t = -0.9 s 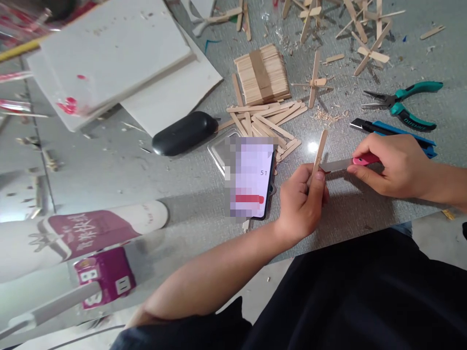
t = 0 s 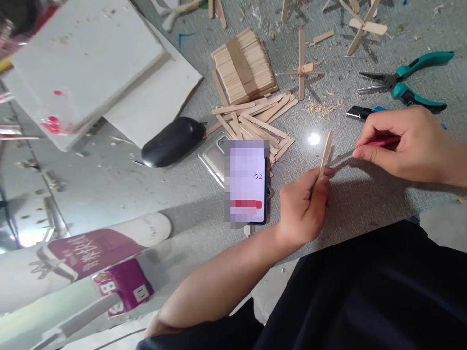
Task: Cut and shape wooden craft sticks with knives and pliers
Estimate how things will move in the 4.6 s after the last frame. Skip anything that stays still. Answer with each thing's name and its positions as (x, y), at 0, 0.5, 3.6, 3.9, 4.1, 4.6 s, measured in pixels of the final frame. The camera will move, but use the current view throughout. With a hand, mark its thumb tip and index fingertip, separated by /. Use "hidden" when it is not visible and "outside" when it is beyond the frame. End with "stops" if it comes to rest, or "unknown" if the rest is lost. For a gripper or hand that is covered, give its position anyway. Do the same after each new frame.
wooden craft stick: (325, 157) (318, 153) (320, 153) (322, 155) (323, 155) (344, 165)
pink-handled utility knife: (366, 149) (361, 152) hidden (365, 150) (371, 140) (375, 129)
left hand: (326, 173)/(335, 177) (323, 168)/(328, 184) (327, 168)/(326, 192) (324, 172)/(333, 171) (324, 173)/(336, 166) (343, 181)/(350, 183)

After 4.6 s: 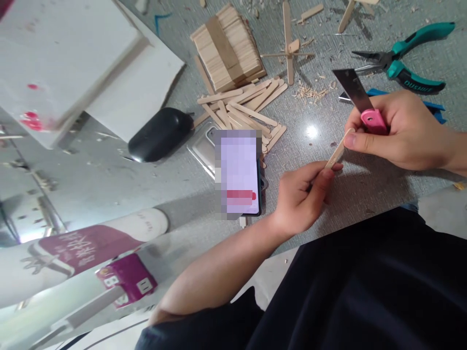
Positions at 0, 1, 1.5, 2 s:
wooden craft stick: (337, 152) (331, 152) (328, 150) (325, 147)
pink-handled utility knife: (368, 112) (358, 146) stops
left hand: (335, 168)/(344, 171) (335, 175)/(337, 152) (339, 166)/(326, 148) (343, 168)/(327, 147)
right hand: (341, 142)/(356, 145) (333, 153)/(342, 152) (333, 162)/(350, 163) (330, 157)/(347, 161)

